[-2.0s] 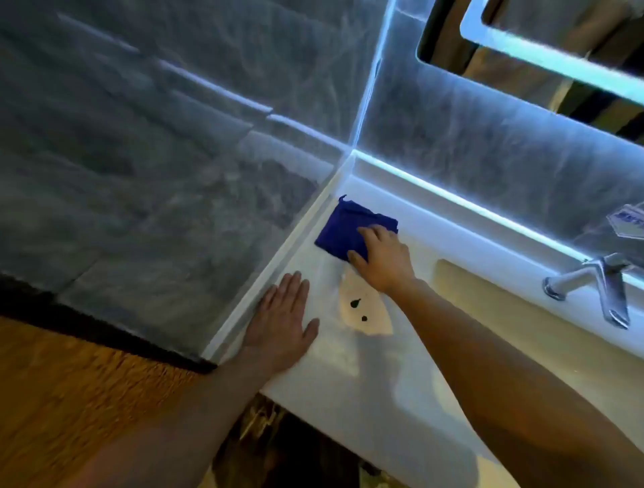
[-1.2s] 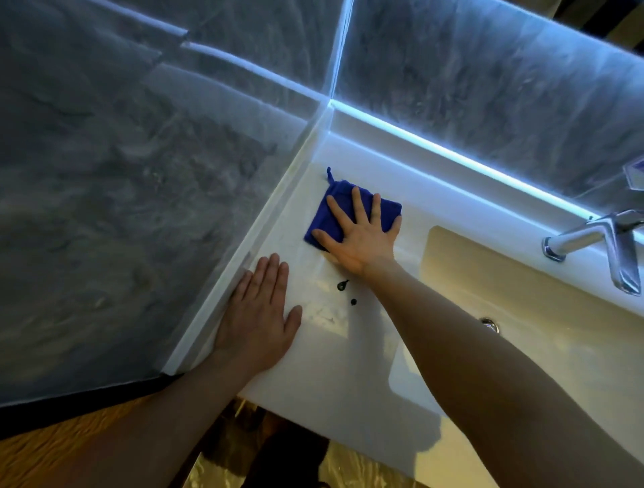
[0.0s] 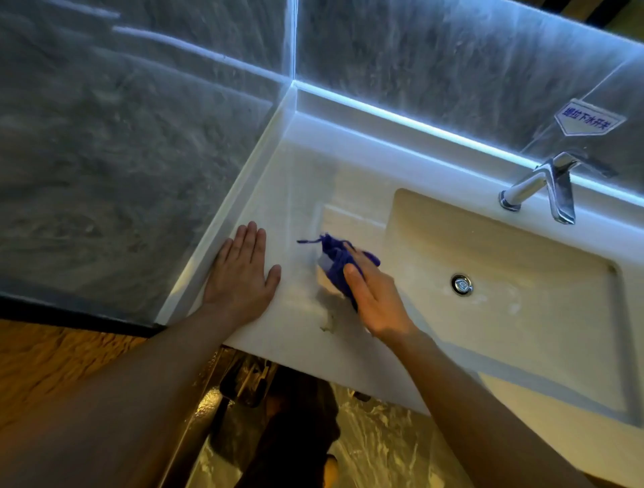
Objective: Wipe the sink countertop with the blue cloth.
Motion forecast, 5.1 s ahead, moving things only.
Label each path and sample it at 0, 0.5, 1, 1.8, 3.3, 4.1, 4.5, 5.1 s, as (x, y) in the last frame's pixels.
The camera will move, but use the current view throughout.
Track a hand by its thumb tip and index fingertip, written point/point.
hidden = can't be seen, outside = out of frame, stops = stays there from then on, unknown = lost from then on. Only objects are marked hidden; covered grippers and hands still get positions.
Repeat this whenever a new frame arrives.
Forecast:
blue cloth: (344, 266) (337, 212) (333, 292) (371, 365) outside outside outside outside
left hand: (276, 263)/(257, 227) (275, 263)/(258, 227) (274, 264)/(257, 229) (275, 269)/(257, 233) (566, 409)/(526, 400) (562, 403)/(522, 380) (557, 407)/(520, 388) (559, 406)/(522, 391)
right hand: (349, 264)/(338, 247) (313, 228)/(320, 201) (309, 316)/(319, 279) (350, 388)/(356, 355) outside outside outside outside

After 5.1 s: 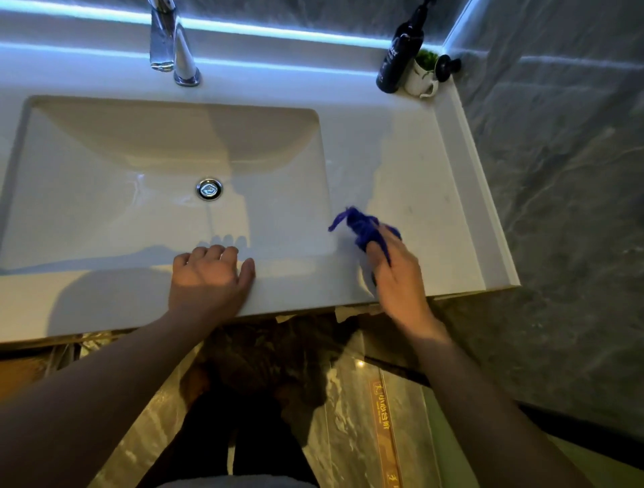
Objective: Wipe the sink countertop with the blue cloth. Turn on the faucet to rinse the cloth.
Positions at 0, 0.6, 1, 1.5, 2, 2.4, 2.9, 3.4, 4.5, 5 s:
blue cloth: (368, 231) (405, 182) (358, 242) (293, 295) (201, 188) (180, 151) (191, 152) (193, 155) (199, 178) (205, 169)
chrome faucet lever handle: (163, 4) (163, 4) (163, 4) (163, 4) (163, 4) (163, 4) outside outside stops
left hand: (247, 265)/(230, 266) (245, 265)/(227, 264) (248, 260)/(229, 261) (240, 256)/(233, 261) (184, 175)/(210, 177) (158, 135)/(173, 131) (172, 139)/(182, 134) (180, 143)/(182, 140) (194, 132)/(191, 149) (184, 140)/(188, 136)
right hand: (375, 240)/(361, 229) (382, 195)/(391, 174) (340, 259)/(349, 236) (289, 303)/(281, 299) (213, 158)/(191, 165) (200, 124)/(190, 136) outside (224, 105)/(229, 129) (189, 152)/(181, 154) (214, 153)/(201, 154)

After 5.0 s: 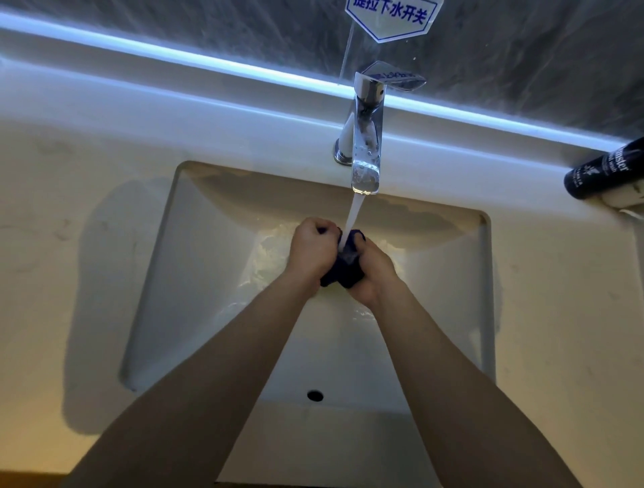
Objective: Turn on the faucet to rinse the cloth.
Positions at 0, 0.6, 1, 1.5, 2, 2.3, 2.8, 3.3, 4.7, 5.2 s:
blue cloth: (344, 264) (342, 269) (345, 254) (344, 275) (338, 251) (359, 234) (337, 267) (360, 238) (342, 273) (342, 258)
left hand: (333, 232)/(337, 227) (344, 209)/(340, 232) (336, 221)/(331, 237) (365, 208)/(354, 227) (323, 214)/(318, 230) (363, 228)/(355, 225) (320, 204)/(321, 228) (367, 240)/(361, 233) (350, 215)/(346, 224) (331, 233)/(340, 242)
right hand: (353, 240)/(339, 240) (338, 247)/(333, 249) (367, 237)/(362, 233) (328, 219)/(324, 231) (362, 238)/(357, 232) (337, 217)/(332, 231) (331, 246)/(325, 249) (326, 228)/(329, 244) (326, 232)/(321, 242) (355, 228)/(351, 229)

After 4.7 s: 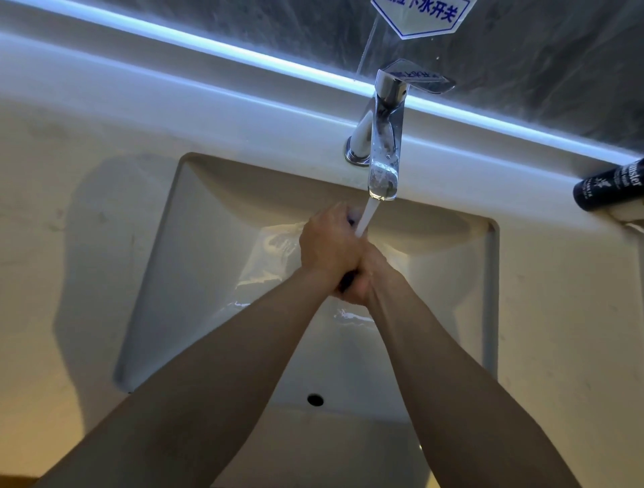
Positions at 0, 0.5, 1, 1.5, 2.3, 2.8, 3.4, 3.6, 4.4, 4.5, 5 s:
blue cloth: (348, 277) (347, 260) (371, 233) (341, 268) (340, 265) (340, 264) (356, 285) (345, 283) (342, 259) (341, 258) (339, 252)
left hand: (359, 217)/(355, 227) (337, 234)/(346, 243) (379, 223)/(371, 227) (330, 208)/(327, 240) (372, 218)/(365, 229) (329, 213)/(320, 245) (379, 215)/(364, 232) (363, 217)/(352, 239) (342, 242)/(334, 236) (343, 243)/(343, 240) (334, 230)/(338, 231)
right hand: (333, 234)/(328, 244) (363, 231)/(357, 231) (357, 232)/(345, 237) (338, 251)/(331, 253) (337, 230)/(327, 242) (358, 244)/(352, 245) (339, 215)/(331, 231) (335, 237)/(330, 254) (428, 196)/(429, 158) (439, 157)/(459, 84) (420, 193)/(453, 141)

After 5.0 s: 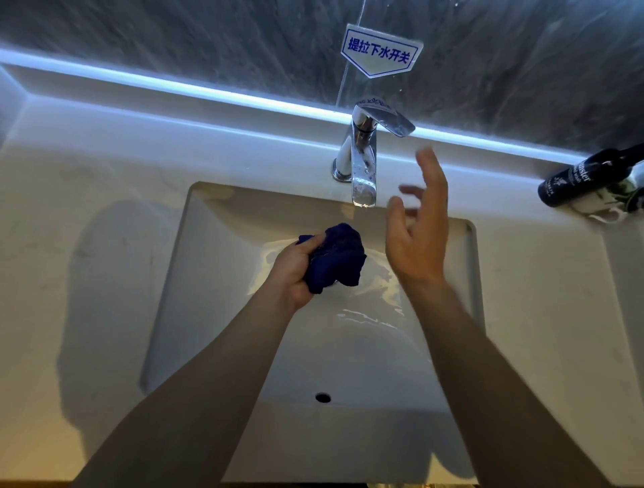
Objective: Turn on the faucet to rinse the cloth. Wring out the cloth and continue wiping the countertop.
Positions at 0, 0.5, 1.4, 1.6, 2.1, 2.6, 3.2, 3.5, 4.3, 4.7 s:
blue cloth: (334, 259) (342, 284) (357, 274) (351, 291) (326, 288) (323, 300) (349, 288) (344, 301) (316, 281) (310, 294)
left hand: (327, 239)/(331, 241) (334, 264)/(351, 267) (337, 247)/(343, 270) (347, 255)/(336, 271) (323, 261)/(321, 264) (330, 291)/(341, 288) (351, 234)/(341, 265) (362, 252)/(340, 271) (301, 277)/(310, 289) (313, 274)/(321, 269)
right hand: (396, 200)/(417, 154) (348, 246)/(346, 249) (350, 236)/(356, 259) (341, 269)/(335, 267) (343, 274)/(338, 280) (326, 287)/(327, 288) (342, 257)/(344, 271) (331, 273)/(341, 287) (330, 256)/(323, 266) (318, 253)/(303, 260)

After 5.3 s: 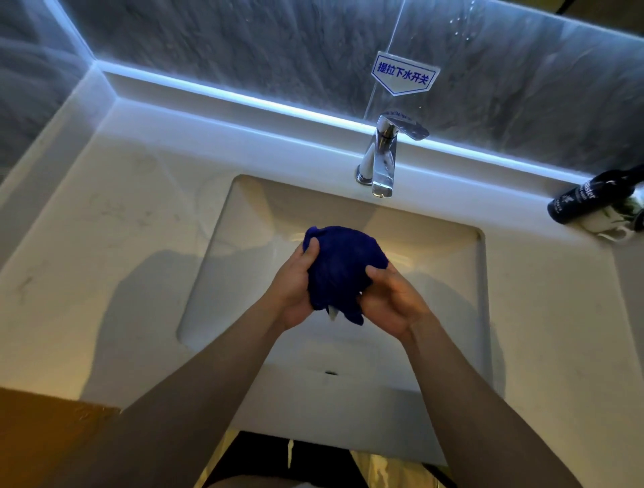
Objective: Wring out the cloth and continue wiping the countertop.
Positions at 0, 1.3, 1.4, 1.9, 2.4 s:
blue cloth: (340, 270) (109, 171) (105, 170) (131, 176) (108, 165)
left hand: (318, 239)/(332, 236) (129, 256)/(87, 226) (128, 254)/(82, 224) (123, 254)/(82, 224) (117, 251)/(79, 224)
right hand: (356, 270)/(346, 246) (115, 134)/(118, 146) (115, 136)/(118, 140) (125, 184)/(127, 157) (88, 179)/(102, 145)

